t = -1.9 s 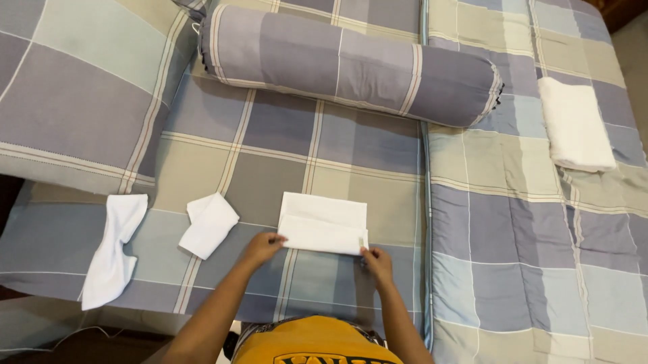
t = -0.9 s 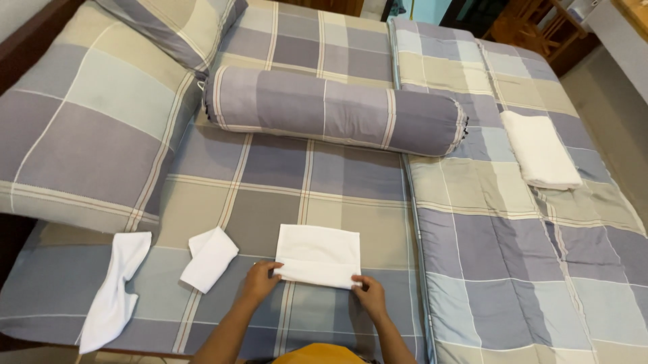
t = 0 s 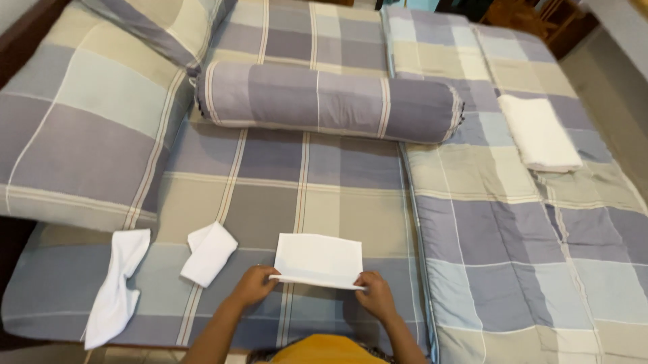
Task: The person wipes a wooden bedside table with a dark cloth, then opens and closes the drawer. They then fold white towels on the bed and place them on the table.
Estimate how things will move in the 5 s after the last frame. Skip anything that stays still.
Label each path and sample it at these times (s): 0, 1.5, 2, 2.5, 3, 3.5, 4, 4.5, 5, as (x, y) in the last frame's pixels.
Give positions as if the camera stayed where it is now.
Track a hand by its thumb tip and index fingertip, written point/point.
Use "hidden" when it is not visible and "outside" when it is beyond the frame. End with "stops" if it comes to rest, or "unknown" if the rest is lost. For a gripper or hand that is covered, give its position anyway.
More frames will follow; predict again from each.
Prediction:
small white towel: (318, 262) (315, 265) (288, 272) outside outside outside outside outside outside
left hand: (275, 280)/(279, 275) (289, 266)/(287, 245) (237, 297)/(224, 281) outside outside outside outside outside (160, 341)/(148, 320)
right hand: (361, 288)/(360, 282) (339, 268)/(347, 250) (321, 258)/(324, 257) (178, 353)/(183, 344) outside outside outside outside (221, 354)/(215, 338)

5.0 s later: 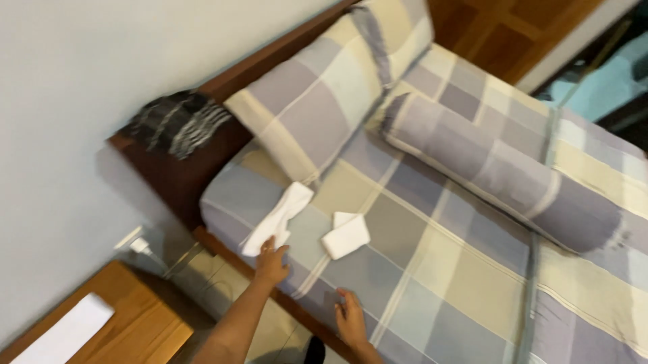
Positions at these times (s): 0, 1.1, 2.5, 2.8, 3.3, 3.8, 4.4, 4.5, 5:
small white towel: (277, 220) (460, 281) (426, 279) (421, 277) (421, 276) (419, 285) (418, 279) (415, 277) (369, 283)
left hand: (288, 265)/(288, 244) (470, 263)/(474, 259) (378, 289)/(380, 285) (381, 272)/(379, 265) (379, 292)/(384, 281) (380, 293)/(378, 288) (391, 262)/(379, 241) (385, 267)/(373, 246) (330, 280)/(321, 279)
right hand: (337, 303)/(339, 286) (462, 273)/(481, 262) (456, 331)/(453, 328) (450, 310)/(452, 304) (451, 314)/(454, 313) (445, 324)/(445, 318) (445, 289)/(452, 293) (438, 290)/(449, 293) (398, 278)/(397, 273)

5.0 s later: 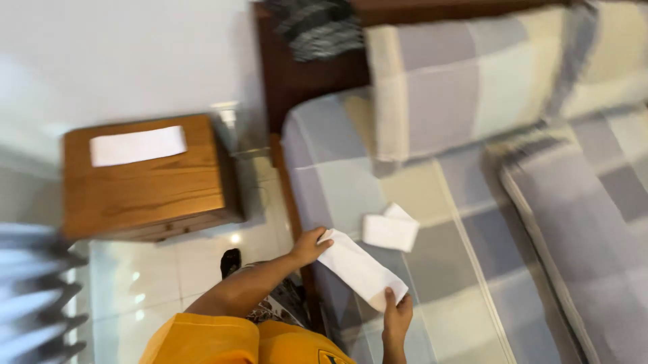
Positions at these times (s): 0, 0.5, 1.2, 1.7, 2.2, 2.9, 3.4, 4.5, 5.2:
small white towel: (361, 269) (197, 217) (130, 199) (138, 200) (138, 193) (138, 193) hidden hidden hidden
small white towel: (391, 229) (391, 229) (391, 229) (391, 229) (391, 229) (391, 229) (400, 251) (523, 362) (387, 323)
left hand: (332, 241)/(326, 235) (153, 219)/(146, 215) (129, 221)/(114, 202) (135, 227)/(126, 207) (151, 233)/(142, 211) (336, 251)/(342, 236) (401, 249)/(411, 233) (494, 302)/(518, 316) (366, 288)/(372, 274)
right hand: (391, 287)/(394, 283) (241, 209)/(247, 209) (153, 213)/(155, 187) (159, 216)/(163, 195) (195, 236)/(205, 213) (341, 298)/(348, 289) (376, 314)/(381, 307) outside (410, 363)/(416, 363)

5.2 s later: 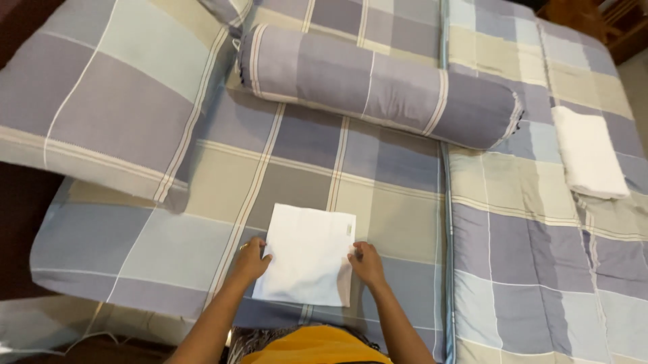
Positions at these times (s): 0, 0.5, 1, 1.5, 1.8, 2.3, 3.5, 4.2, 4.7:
small white towel: (307, 255) (304, 262) (339, 197) (327, 228) (326, 226) (327, 227) (326, 260) (323, 260) (301, 280)
left hand: (272, 255)/(264, 242) (279, 231)/(274, 232) (292, 203)/(292, 204) (292, 248)/(291, 239) (293, 243)/(292, 229) (284, 248)/(288, 231) (298, 237)/(292, 219) (294, 248)/(293, 220) (259, 265)/(258, 251)
right hand: (348, 253)/(353, 247) (349, 245)/(351, 247) (383, 218)/(386, 222) (362, 256)/(363, 252) (360, 252)/(361, 244) (361, 268)/(364, 254) (360, 257)/(377, 248) (349, 263)/(368, 247) (342, 276)/(348, 271)

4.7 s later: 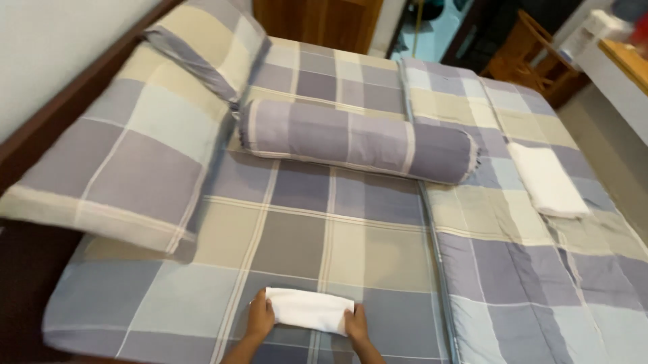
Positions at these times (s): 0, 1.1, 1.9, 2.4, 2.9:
small white towel: (309, 309) outside outside outside hidden
left hand: (269, 298)/(267, 284) outside outside outside outside
right hand: (348, 304)/(352, 299) outside outside outside outside/(203, 361)

